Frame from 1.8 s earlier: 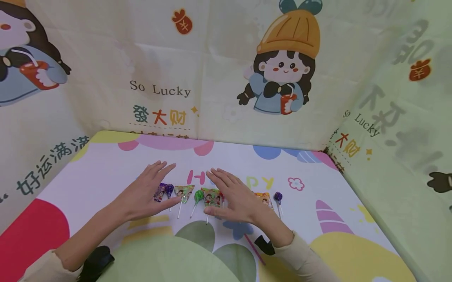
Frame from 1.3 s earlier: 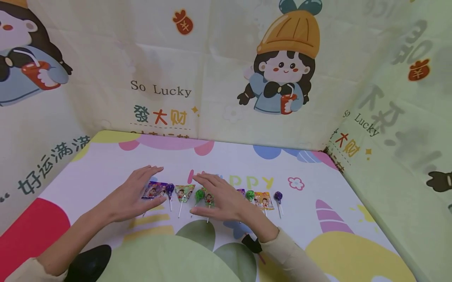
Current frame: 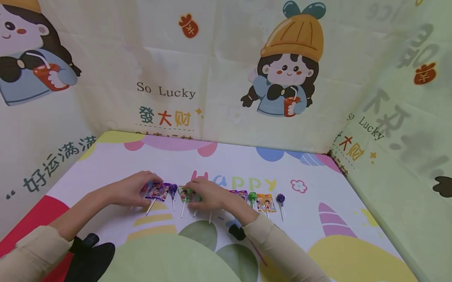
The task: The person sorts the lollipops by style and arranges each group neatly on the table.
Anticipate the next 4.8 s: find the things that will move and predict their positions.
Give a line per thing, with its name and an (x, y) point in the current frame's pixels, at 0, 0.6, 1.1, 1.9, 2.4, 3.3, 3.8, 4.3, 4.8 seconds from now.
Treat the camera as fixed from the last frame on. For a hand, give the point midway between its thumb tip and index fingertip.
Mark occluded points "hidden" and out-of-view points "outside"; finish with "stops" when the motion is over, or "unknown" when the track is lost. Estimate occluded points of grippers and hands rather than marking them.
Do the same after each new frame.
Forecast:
purple flat-wrapped lollipop: (159, 191) (160, 192) (162, 192) (162, 193) (163, 193) (168, 185) stops
left hand: (155, 196) (158, 197) (158, 197) (158, 197) (159, 198) (160, 186) (165, 193) stops

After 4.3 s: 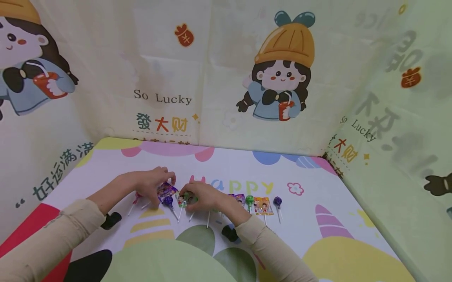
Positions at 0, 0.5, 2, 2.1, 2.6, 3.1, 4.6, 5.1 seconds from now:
purple flat-wrapped lollipop: (167, 190) (167, 189) (162, 181) (162, 180) (164, 168) hidden (174, 166) (175, 166)
left hand: (163, 199) (163, 199) (162, 188) (162, 186) (163, 173) (171, 162) (171, 168) (171, 169)

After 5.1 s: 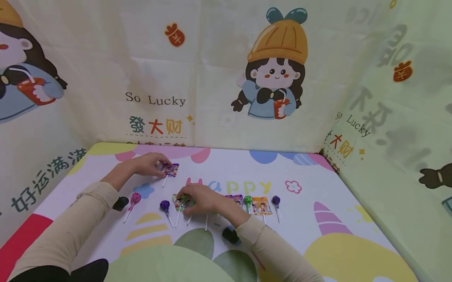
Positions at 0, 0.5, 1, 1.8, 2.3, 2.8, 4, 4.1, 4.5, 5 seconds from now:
green flat-wrapped lollipop: (182, 202) (182, 200) (185, 182) (187, 170) stops
right hand: (179, 208) (178, 206) (182, 187) (184, 173) (184, 174) (185, 174) (193, 190) (195, 192) (201, 199) (204, 203)

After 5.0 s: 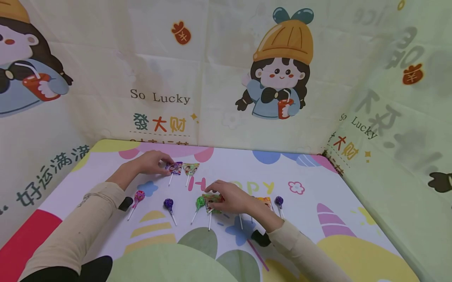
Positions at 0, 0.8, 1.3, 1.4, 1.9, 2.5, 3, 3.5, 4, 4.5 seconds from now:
green flat-wrapped lollipop: (213, 202) (214, 203) (213, 203) (213, 203) (213, 203) (214, 202) (213, 200) (212, 199) (214, 193) (213, 183)
right hand: (206, 201) (210, 204) (209, 207) (209, 207) (209, 206) (209, 206) (209, 205) (209, 203) (211, 197) (209, 187)

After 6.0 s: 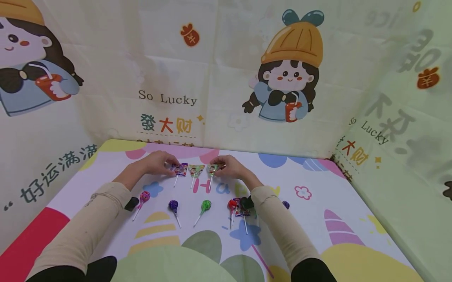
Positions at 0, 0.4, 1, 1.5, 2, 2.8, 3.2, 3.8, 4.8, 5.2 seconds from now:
purple flat-wrapped lollipop: (242, 207) (242, 207) (242, 207) (242, 207) (242, 207) (242, 207) (243, 207) (243, 207) (242, 205) (241, 197)
right hand: (211, 170) (210, 171) (211, 171) (216, 177) (225, 188) (240, 207) (240, 212) (239, 212) (240, 209) (238, 201)

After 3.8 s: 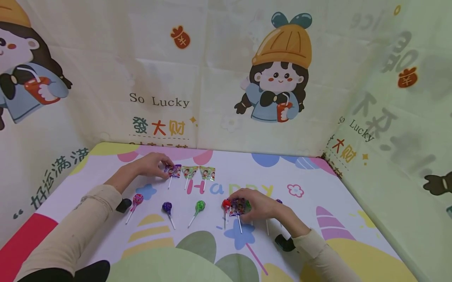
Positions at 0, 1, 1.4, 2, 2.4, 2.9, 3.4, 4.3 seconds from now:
purple flat-wrapped lollipop: (237, 206) (236, 204) (235, 196) (233, 185) (230, 179) (225, 175) stops
right hand: (234, 212) (234, 208) (232, 200) (229, 189) (226, 183) (223, 179) (221, 178) (226, 180)

